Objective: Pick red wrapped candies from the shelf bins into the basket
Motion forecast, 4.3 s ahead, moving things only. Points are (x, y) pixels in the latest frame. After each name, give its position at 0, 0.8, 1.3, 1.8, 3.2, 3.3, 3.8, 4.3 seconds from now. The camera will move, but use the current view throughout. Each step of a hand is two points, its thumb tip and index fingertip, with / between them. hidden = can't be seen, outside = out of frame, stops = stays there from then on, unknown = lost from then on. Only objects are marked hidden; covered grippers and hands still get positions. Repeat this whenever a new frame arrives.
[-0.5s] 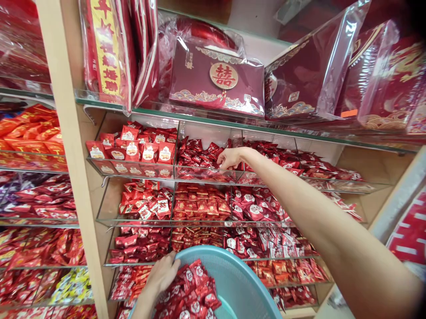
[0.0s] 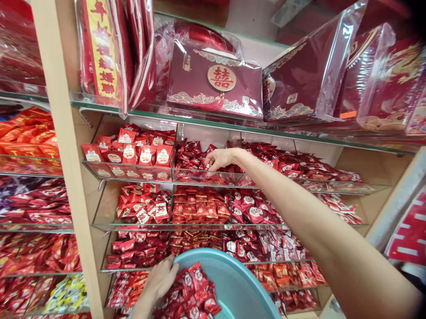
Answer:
light blue plastic basket: (206, 299) (203, 298) (203, 306) outside outside outside outside outside
red wrapped candy with white emblem: (209, 161) (215, 164) (218, 165) (222, 160) (199, 317) (197, 318) (210, 294) (208, 307)
left hand: (176, 262)/(176, 266) (171, 266)/(172, 269) (170, 267)/(170, 271) (173, 266)/(173, 270) (184, 268)/(183, 269) stops
right hand: (207, 178)/(207, 169) (216, 182)/(220, 172) (216, 179)/(218, 168) (218, 168)/(223, 165) outside/(191, 314) outside/(191, 315) (202, 302)/(201, 294) outside/(202, 304)

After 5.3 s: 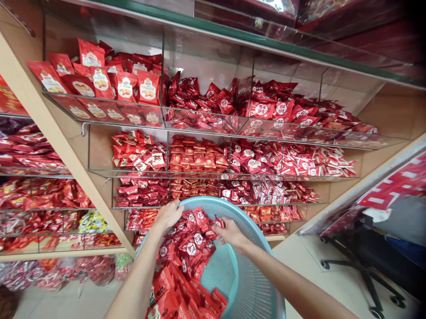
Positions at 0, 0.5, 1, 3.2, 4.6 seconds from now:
light blue plastic basket: (208, 266) (207, 262) (206, 256) (204, 243) (199, 228)
red wrapped candy with white emblem: (224, 105) (224, 105) (224, 105) (224, 105) (194, 94)
left hand: (181, 206)/(180, 208) (182, 205)/(181, 207) (183, 205)/(183, 206) (180, 205)/(180, 206) (168, 207)/(170, 208)
right hand: (211, 228)/(215, 226) (214, 228)/(219, 228) (214, 240)/(218, 235) unknown

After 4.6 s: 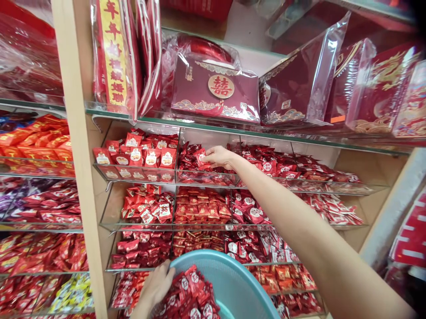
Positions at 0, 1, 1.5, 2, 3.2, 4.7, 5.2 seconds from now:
light blue plastic basket: (206, 300) (202, 301) (202, 302) (204, 305) (202, 306) (201, 304) (200, 313)
red wrapped candy with white emblem: (202, 159) hidden hidden hidden hidden hidden (221, 168)
left hand: (172, 267)/(173, 269) (167, 270)/(167, 270) (167, 270)/(167, 271) (167, 270)/(168, 272) (166, 270)/(166, 268) (164, 268)/(164, 265) (162, 268)/(162, 266)
right hand: (201, 161)/(203, 160) (185, 177)/(195, 166) unknown

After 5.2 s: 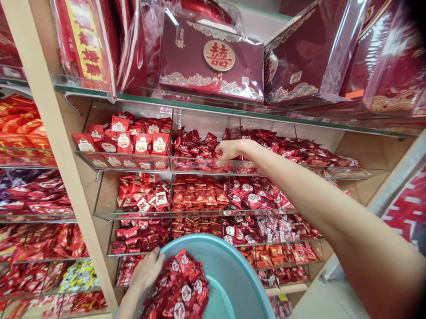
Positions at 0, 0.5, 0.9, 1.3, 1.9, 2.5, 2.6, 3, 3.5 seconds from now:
light blue plastic basket: (198, 290) outside outside outside outside outside outside stops
red wrapped candy with white emblem: (218, 155) (220, 202) (202, 290) (192, 296) (185, 304) hidden hidden hidden hidden
left hand: (161, 253)/(161, 251) (171, 253)/(170, 256) (176, 255)/(175, 256) (175, 255)/(175, 257) (176, 255)/(175, 256) (177, 256)/(176, 256) (177, 256)/(176, 256) (179, 254)/(178, 254) (181, 253)/(179, 254)
right hand: (219, 167)/(220, 160) (220, 207)/(212, 193) (196, 282)/(196, 281) (187, 292)/(189, 288) (182, 299)/(186, 292) (183, 316)/(188, 284) outside/(188, 285) outside/(191, 291) (191, 311)/outside

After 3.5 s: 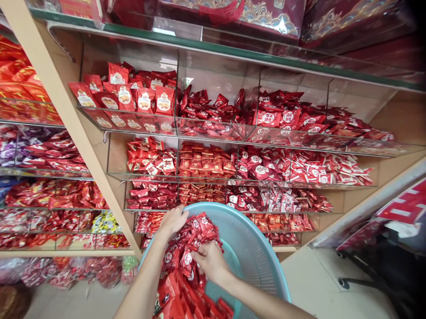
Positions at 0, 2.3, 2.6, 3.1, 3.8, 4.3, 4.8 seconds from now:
light blue plastic basket: (214, 269) (219, 259) (216, 255) (212, 241) (214, 235) (211, 224) (212, 226)
left hand: (186, 212)/(185, 213) (192, 218)/(185, 223) (185, 218)/(181, 218) (181, 217)/(178, 216) stops

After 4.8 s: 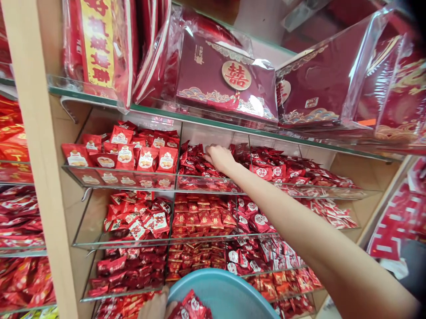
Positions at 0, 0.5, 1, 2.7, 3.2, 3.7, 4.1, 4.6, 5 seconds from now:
light blue plastic basket: (216, 311) (217, 314) (218, 313) outside outside outside outside outside outside
dark red wrapped candy: hidden hidden (216, 157) (217, 163) (227, 281) outside (204, 310) hidden hidden
right hand: (207, 156)/(208, 156) (211, 161)/(214, 157) (211, 166)/(210, 160) (212, 170)/(217, 169) (226, 300)/(230, 297) outside outside (183, 309)/(193, 296) (197, 246)/(195, 246)

